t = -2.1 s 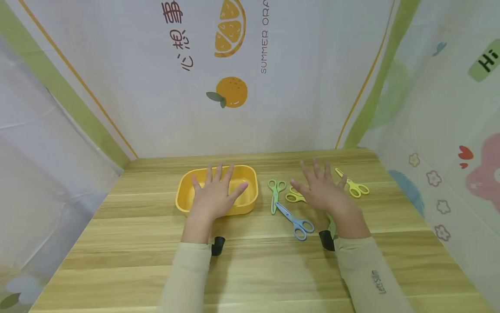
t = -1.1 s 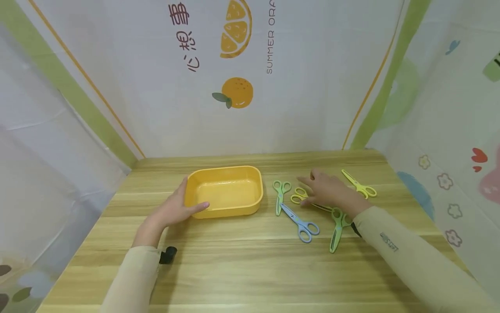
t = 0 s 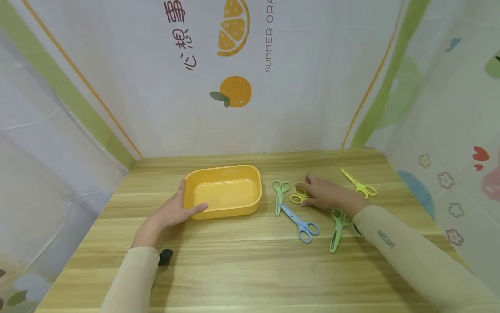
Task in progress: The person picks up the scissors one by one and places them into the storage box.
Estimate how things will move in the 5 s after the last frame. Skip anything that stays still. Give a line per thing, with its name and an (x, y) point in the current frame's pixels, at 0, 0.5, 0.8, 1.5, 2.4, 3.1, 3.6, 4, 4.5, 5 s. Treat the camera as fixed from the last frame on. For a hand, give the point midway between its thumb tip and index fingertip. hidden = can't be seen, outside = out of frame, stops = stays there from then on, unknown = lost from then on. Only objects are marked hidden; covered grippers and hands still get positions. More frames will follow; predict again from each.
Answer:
yellow scissors: (309, 200) (309, 200) (309, 200) (307, 188) (280, 165) (254, 160) (236, 167) (227, 185) (222, 192) (218, 203)
right hand: (295, 196) (295, 197) (296, 196) (297, 180) (269, 158) (244, 152) (226, 160) (218, 179) (214, 189) (211, 184)

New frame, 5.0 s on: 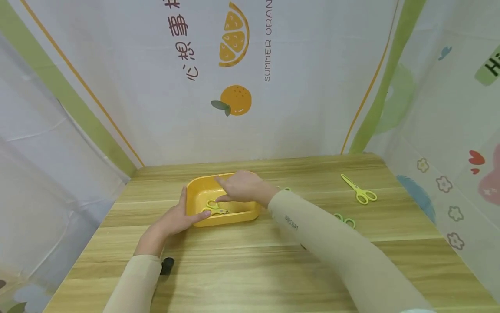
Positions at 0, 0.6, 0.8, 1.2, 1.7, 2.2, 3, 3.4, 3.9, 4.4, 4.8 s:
light green scissors: (286, 190) (286, 190) (286, 190) (286, 190) (286, 190) (286, 190) (281, 199) stops
right hand: (212, 191) (239, 175) (253, 171) (266, 177) (272, 187) (276, 193) (275, 195) (279, 193) (281, 193) stops

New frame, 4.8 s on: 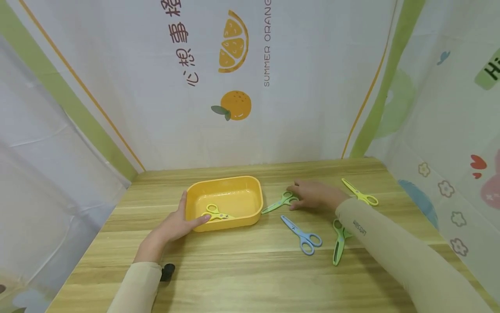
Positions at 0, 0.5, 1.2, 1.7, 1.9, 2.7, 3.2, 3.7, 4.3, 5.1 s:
light green scissors: (280, 203) (282, 203) (287, 187) (284, 177) (281, 174) (255, 172) (240, 185) (234, 202) (233, 207) (234, 202)
right hand: (284, 200) (288, 201) (294, 184) (291, 177) (288, 175) (262, 177) (246, 186) (240, 199) (243, 210) (243, 203)

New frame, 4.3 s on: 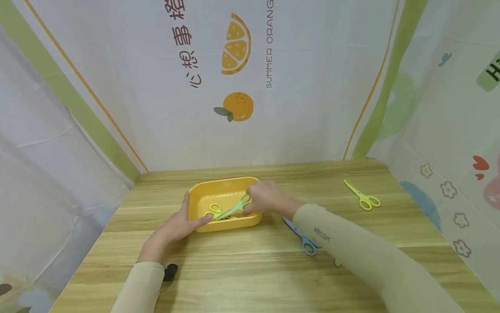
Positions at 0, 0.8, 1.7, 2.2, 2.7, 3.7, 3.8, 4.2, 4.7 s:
light green scissors: (235, 208) (236, 202) (224, 205) (223, 208) (227, 215) stops
right hand: (245, 210) (245, 204) (232, 212) (233, 211) (235, 212) (263, 189) (266, 191) (279, 208) (292, 228)

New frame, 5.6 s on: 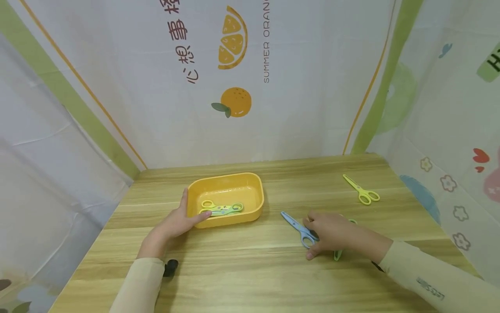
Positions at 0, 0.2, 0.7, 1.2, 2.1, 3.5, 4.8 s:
blue scissors: (302, 230) (304, 231) (300, 232) (299, 231) (297, 227) (295, 196) (245, 173)
right hand: (301, 241) (301, 240) (301, 243) (302, 245) (300, 244) (297, 212) (245, 187)

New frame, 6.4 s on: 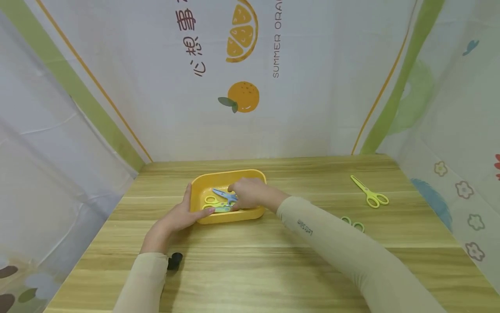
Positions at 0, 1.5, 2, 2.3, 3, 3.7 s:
right hand: (225, 202) (228, 190) (231, 184) (239, 180) (284, 168) (343, 173)

